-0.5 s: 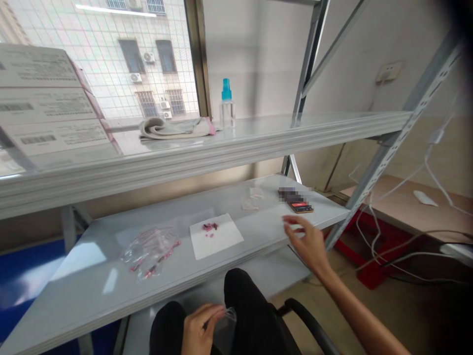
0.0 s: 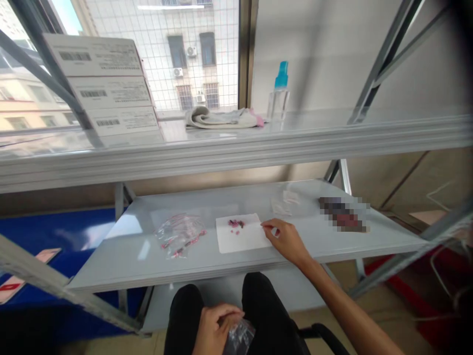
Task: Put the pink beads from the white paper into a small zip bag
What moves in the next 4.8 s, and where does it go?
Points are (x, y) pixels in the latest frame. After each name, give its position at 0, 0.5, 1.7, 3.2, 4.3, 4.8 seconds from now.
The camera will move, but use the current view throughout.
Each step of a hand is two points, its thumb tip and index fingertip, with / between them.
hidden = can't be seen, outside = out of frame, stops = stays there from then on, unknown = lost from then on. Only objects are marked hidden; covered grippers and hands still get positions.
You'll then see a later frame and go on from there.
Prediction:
small clear zip bag: (239, 337) (225, 333) (226, 330) (215, 313) (210, 315) (214, 316)
left hand: (238, 315)/(245, 319) (229, 315)/(229, 310) (232, 320)/(231, 307) (212, 299)/(213, 290) (205, 299)/(207, 286) (211, 302)/(211, 289)
right hand: (268, 229)/(262, 228) (241, 228)/(243, 231) (237, 323)/(235, 330) (240, 239)/(237, 241) (236, 242)/(233, 244) (221, 285)/(216, 288)

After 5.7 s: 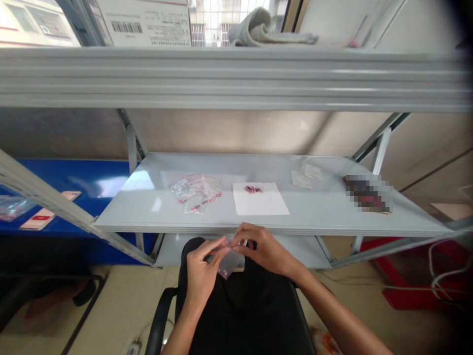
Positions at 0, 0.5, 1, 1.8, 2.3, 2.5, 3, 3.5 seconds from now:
left hand: (228, 248)/(227, 238) (229, 247)/(227, 238) (227, 246)/(226, 237) (238, 250)/(237, 242) (232, 248)/(231, 240) (235, 251)/(235, 243) (234, 251)/(234, 243) (233, 249)/(231, 241)
right hand: (235, 248)/(231, 252) (254, 190)/(251, 191) (246, 216)/(245, 217) (261, 191)/(259, 192) (248, 208)/(248, 211) (242, 242)/(242, 246) (238, 255)/(235, 259) (261, 190)/(262, 184)

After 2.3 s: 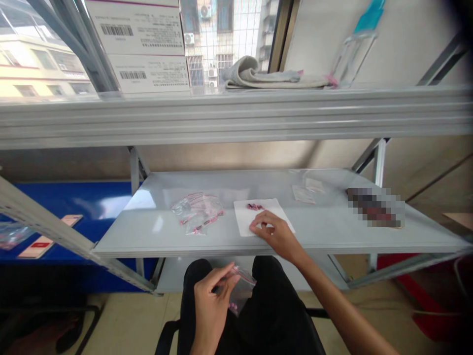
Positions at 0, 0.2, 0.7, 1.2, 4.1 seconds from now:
small clear zip bag: (241, 291) (243, 292) (240, 297) (242, 292) (257, 320)
left hand: (237, 274)/(236, 264) (240, 278)/(240, 268) (240, 278)/(239, 269) (238, 276)/(236, 266) (264, 307)/(259, 303)
right hand: (251, 228)/(251, 231) (247, 268)/(247, 272) (243, 283)/(241, 288) (264, 208)/(264, 202) (263, 311)/(264, 310)

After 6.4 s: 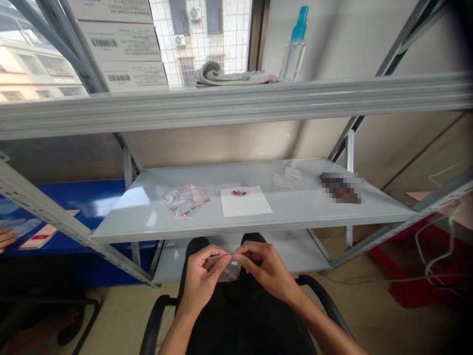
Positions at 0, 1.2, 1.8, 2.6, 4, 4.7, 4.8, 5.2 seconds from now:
small clear zip bag: (228, 267) (225, 253) (191, 196) hidden hidden hidden hidden hidden
small clear zip bag: hidden (282, 180) (282, 178) (233, 224) (234, 248) (228, 244) (227, 246) (233, 252)
left hand: (231, 257)/(230, 261) (221, 239)/(225, 241) (187, 188)/(185, 181) (231, 222)/(228, 215) (227, 240)/(227, 233) (223, 238)/(222, 236) (222, 239)/(222, 235) (228, 242)/(230, 246)
right hand: (234, 258)/(234, 264) (229, 234)/(228, 244) (288, 186)/(283, 176) (235, 219)/(234, 218) (236, 241)/(229, 242) (250, 194)/(247, 195) (247, 198)/(244, 199) (236, 243)/(234, 246)

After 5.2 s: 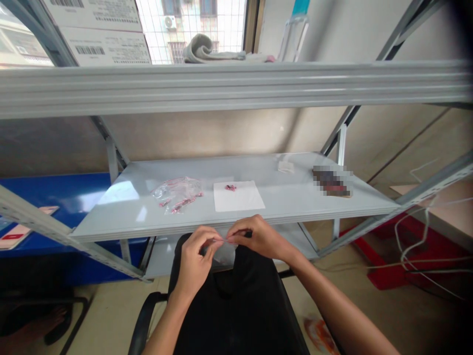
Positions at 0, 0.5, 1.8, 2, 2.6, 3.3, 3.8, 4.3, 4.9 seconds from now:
small clear zip bag: (224, 253) (233, 256) (221, 244) (224, 248) (217, 245) (221, 248) (209, 245) (207, 246) (207, 252)
left hand: (219, 240)/(222, 244) (228, 263)/(232, 266) (215, 242)/(222, 247) (219, 244)/(224, 246) (213, 239)/(215, 227) (216, 240)/(216, 223) (210, 238)/(208, 222) (207, 236)/(204, 221) (210, 239)/(209, 224)
right hand: (228, 241)/(225, 244) (236, 249)/(230, 259) (226, 243)/(223, 244) (227, 243)/(221, 249) (234, 186)/(234, 182) (227, 225)/(220, 219) (234, 188)/(234, 188) (230, 198)/(229, 199) (227, 207)/(220, 205)

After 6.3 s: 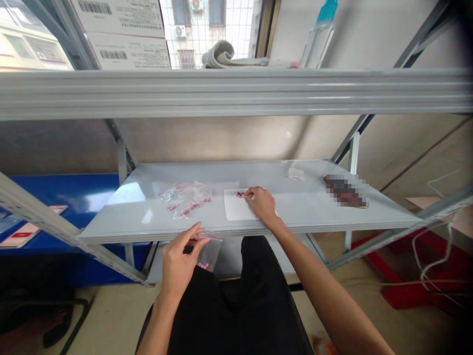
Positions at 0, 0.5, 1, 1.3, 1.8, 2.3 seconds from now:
small clear zip bag: (209, 253) (219, 259) (227, 263) (227, 260) (221, 258) (220, 259)
left hand: (206, 239)/(202, 224) (218, 246)/(217, 231) (225, 250)/(227, 240) (223, 250)/(224, 238) (219, 246)/(220, 236) (218, 245)/(219, 236)
right hand: (247, 196)/(246, 196) (228, 242)/(226, 245) (226, 248)/(223, 254) (247, 197)/(242, 198) (247, 195)/(243, 196) (241, 202)/(240, 203)

